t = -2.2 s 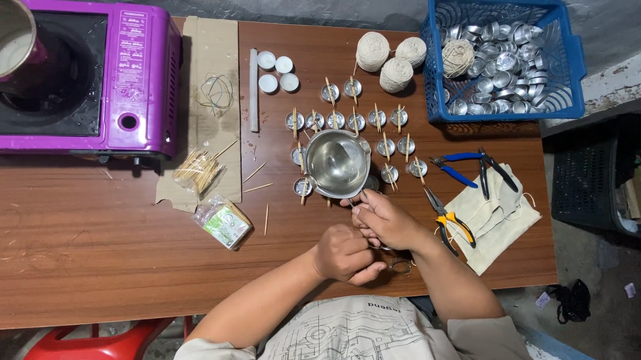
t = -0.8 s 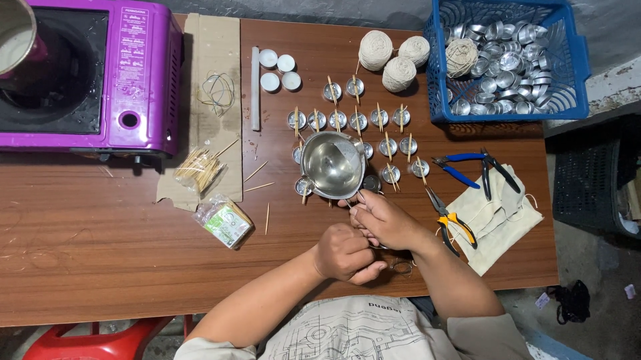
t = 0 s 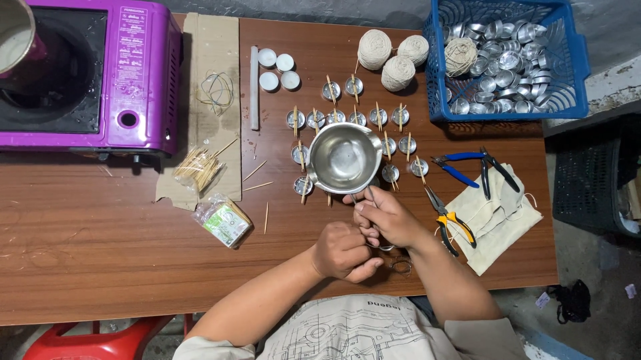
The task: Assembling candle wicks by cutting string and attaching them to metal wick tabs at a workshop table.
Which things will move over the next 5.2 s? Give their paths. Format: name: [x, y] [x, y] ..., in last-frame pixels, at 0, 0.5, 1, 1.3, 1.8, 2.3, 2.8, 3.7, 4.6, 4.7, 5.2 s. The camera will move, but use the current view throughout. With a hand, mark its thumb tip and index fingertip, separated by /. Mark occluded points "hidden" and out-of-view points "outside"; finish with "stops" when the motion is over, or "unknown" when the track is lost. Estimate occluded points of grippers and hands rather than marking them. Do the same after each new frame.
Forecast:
steel pouring pot with wire handle: [345, 159] [377, 154] [369, 168] [339, 158] [76, 47] outside outside outside stops
wooden wick-holder stick: hidden hidden hidden [378, 201] [378, 201] [378, 201] [378, 201] [376, 194] [371, 185] stops
left hand: [380, 259]/[363, 259] [375, 223]/[375, 239] [373, 239]/[379, 243] [341, 234]/[347, 234] [98, 153]/[107, 161] outside outside outside/[19, 112] outside/[19, 113] stops
right hand: [358, 205]/[346, 201] [374, 204]/[361, 195] [374, 213]/[347, 201] [357, 248]/[335, 236] [340, 299]/[321, 273] [340, 288]/[321, 270] [341, 285]/[321, 269] [372, 201]/[379, 204] [371, 192]/[376, 201] [369, 192]/[376, 200] [370, 199]/[378, 206]

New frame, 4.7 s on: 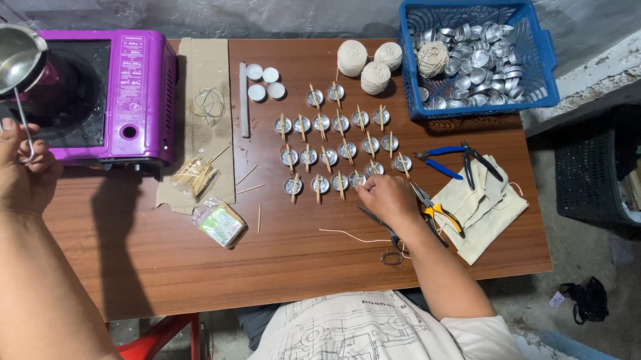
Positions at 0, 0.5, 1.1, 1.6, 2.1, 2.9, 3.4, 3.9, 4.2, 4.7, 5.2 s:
steel pouring pot with wire handle: [15, 60] [15, 58] [15, 59] [15, 58] [15, 59] [15, 59] [16, 58] [16, 59] [2, 59] stops
left hand: [8, 120]/[35, 129] [8, 121]/[34, 130] [7, 121]/[34, 130] [6, 119]/[33, 130] [7, 120]/[34, 129] [7, 123]/[36, 131] [10, 125]/[37, 132] [14, 126]/[40, 133] [21, 122]/[43, 131] [24, 126]/[38, 133] [16, 128]/[35, 137]
right hand: [356, 187]/[365, 195] [358, 194]/[367, 201] [361, 188]/[366, 201] [363, 188]/[366, 202] [363, 187]/[366, 201] [385, 185]/[389, 183] [375, 185]/[381, 193] stops

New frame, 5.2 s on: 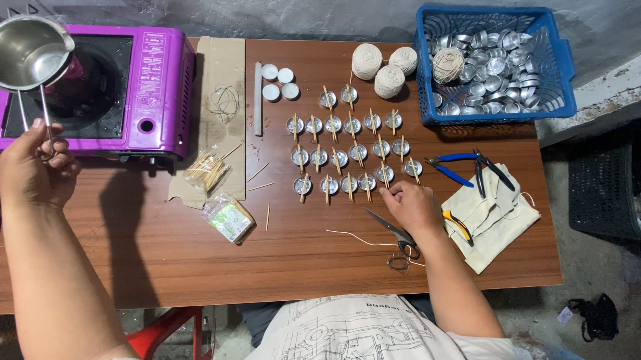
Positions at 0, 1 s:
left hand: [41, 119]/[58, 128] [175, 234]/[161, 261]
right hand: [382, 191]/[391, 199] [380, 228]/[392, 250]

